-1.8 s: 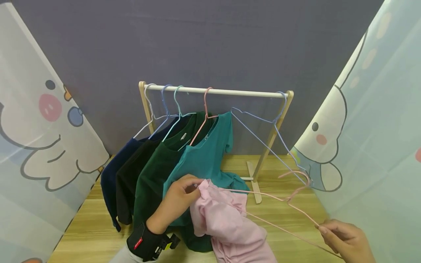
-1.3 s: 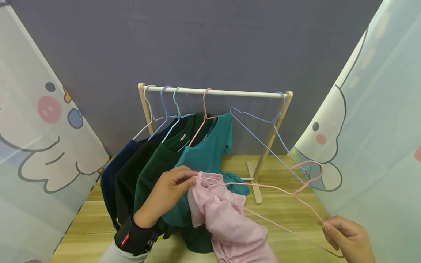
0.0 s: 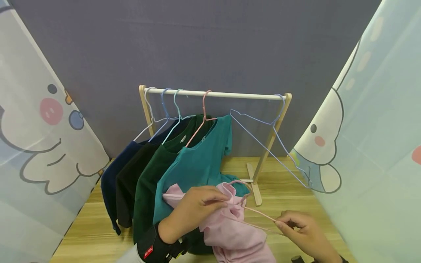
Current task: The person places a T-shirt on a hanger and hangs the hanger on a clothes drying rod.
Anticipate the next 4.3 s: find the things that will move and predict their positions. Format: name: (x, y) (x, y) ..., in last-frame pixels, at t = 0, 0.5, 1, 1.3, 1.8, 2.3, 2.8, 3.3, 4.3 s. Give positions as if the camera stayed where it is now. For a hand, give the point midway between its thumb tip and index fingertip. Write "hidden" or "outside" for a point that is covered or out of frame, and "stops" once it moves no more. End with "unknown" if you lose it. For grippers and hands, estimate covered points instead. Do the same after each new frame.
pink T-shirt: (230, 231) (232, 233) (232, 232) (236, 232) (235, 227) (242, 221) (239, 221) (241, 223) (232, 236)
pink wire hanger: (241, 212) (233, 211) (227, 198) (228, 197) (224, 191) (214, 178) (206, 183) (201, 192) (225, 202)
left hand: (228, 207) (233, 212) (224, 196) (225, 194) (220, 191) (207, 183) (200, 188) (196, 197) (222, 205)
right hand: (281, 232) (272, 230) (295, 204) (257, 204) (246, 196) (285, 186) (288, 188) (297, 186) (243, 206)

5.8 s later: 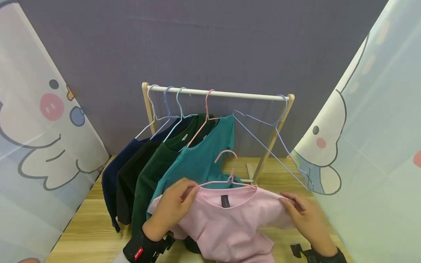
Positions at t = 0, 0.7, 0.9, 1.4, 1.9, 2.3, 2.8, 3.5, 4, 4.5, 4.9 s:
pink T-shirt: (229, 228) (229, 227) (231, 233) (236, 234) (251, 226) (260, 214) (243, 213) (247, 204) (252, 179) (247, 175) (245, 181)
pink wire hanger: (230, 186) (230, 186) (238, 196) (245, 202) (279, 189) (290, 180) (254, 184) (261, 167) (269, 125) (253, 110) (248, 117)
left hand: (197, 193) (196, 194) (205, 202) (211, 205) (201, 192) (182, 172) (178, 167) (184, 170) stops
right hand: (285, 202) (299, 203) (280, 210) (284, 219) (317, 211) (323, 213) (273, 226) (279, 219) (281, 175) (267, 144) (260, 146)

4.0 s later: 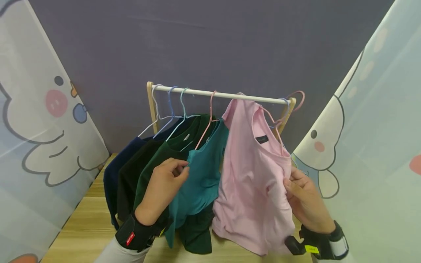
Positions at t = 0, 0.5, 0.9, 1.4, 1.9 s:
pink T-shirt: (253, 180) (249, 176) (247, 182) (242, 186) (246, 189)
pink wire hanger: (271, 127) (256, 112) (251, 118) (245, 128) (247, 130)
right hand: (282, 177) (270, 146) (262, 148) (253, 161) (265, 172)

